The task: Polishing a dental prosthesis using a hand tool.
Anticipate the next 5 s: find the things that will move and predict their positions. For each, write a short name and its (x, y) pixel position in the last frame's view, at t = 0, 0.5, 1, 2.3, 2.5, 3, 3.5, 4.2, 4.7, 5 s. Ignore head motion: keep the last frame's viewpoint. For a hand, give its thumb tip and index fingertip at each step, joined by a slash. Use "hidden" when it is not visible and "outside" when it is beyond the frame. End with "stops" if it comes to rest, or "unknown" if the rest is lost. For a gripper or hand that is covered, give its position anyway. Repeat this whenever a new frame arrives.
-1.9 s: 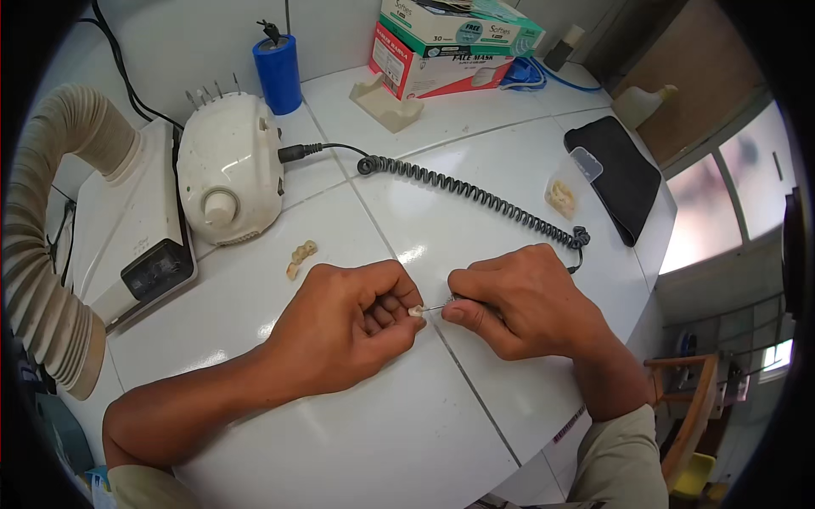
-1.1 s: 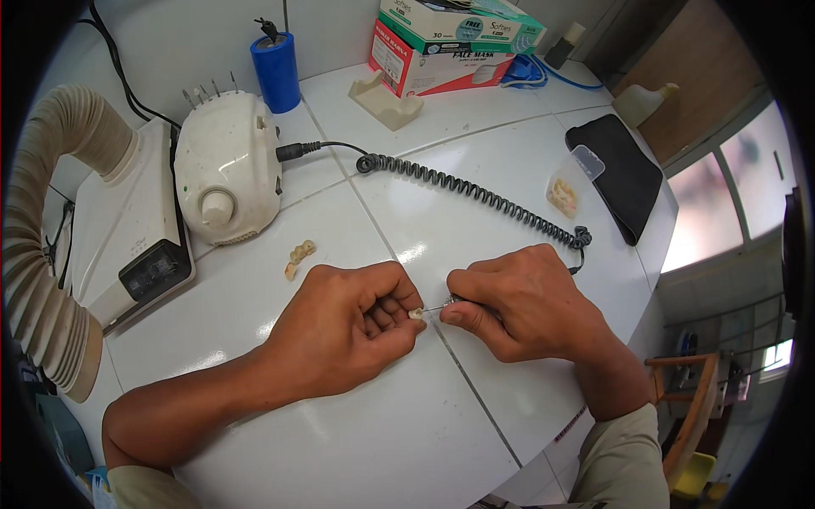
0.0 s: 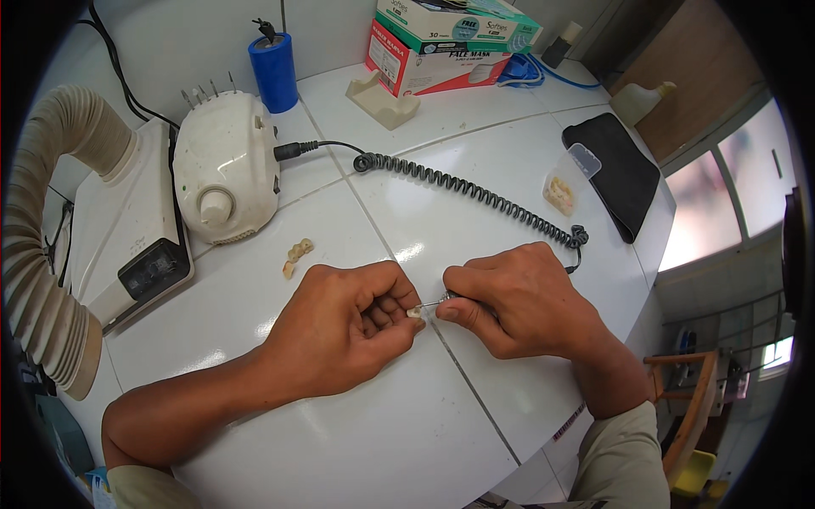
left hand: (420, 330)/(406, 316) (416, 326)/(403, 317) (417, 326)/(404, 314) (419, 328)/(406, 314) (418, 327)/(405, 314) (415, 323)/(404, 315) (419, 327)/(405, 315) (412, 315)/(411, 300) (414, 315)/(412, 298) (417, 320)/(419, 303)

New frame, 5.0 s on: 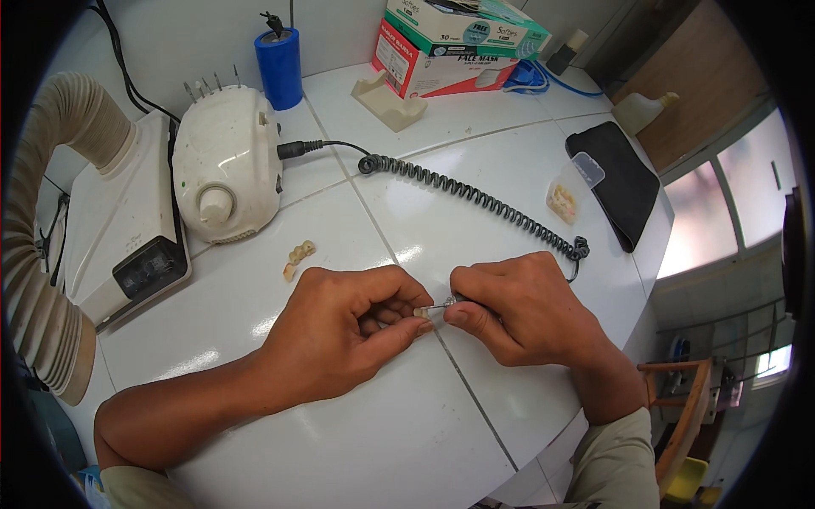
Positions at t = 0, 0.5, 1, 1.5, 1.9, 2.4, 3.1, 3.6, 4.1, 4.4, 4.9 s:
left hand: (419, 326)/(420, 308) (421, 329)/(411, 313) (421, 330)/(410, 317) (418, 334)/(408, 319) stops

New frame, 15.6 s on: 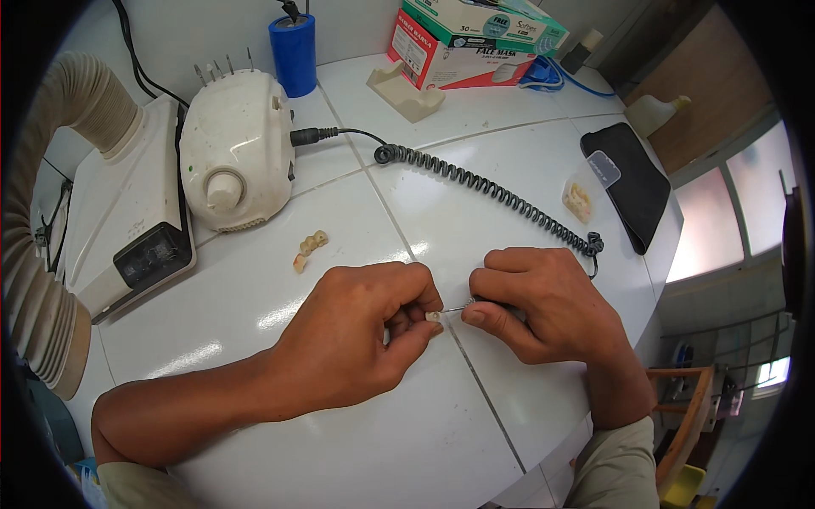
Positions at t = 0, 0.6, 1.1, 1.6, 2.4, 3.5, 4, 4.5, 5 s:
small ivory dental crown: (433, 317) (432, 307) (517, 336) (477, 318) (404, 283) (412, 295) stops
rotary dental handpiece with coiled cord: (480, 300) (485, 250) (472, 232) (478, 230) (482, 276) (457, 295) stops
left hand: (434, 330)/(427, 317) (428, 321)/(430, 306) (498, 348)/(523, 335) (507, 388)/(527, 374) (400, 297)/(400, 278) (409, 307)/(410, 292) (409, 311)/(409, 295) unknown
right hand: (464, 315)/(492, 306) (476, 260)/(486, 246) (465, 255)/(471, 232) (461, 248)/(469, 223) (477, 279)/(494, 275) (451, 303)/(466, 291) (453, 299)/(465, 288) stops

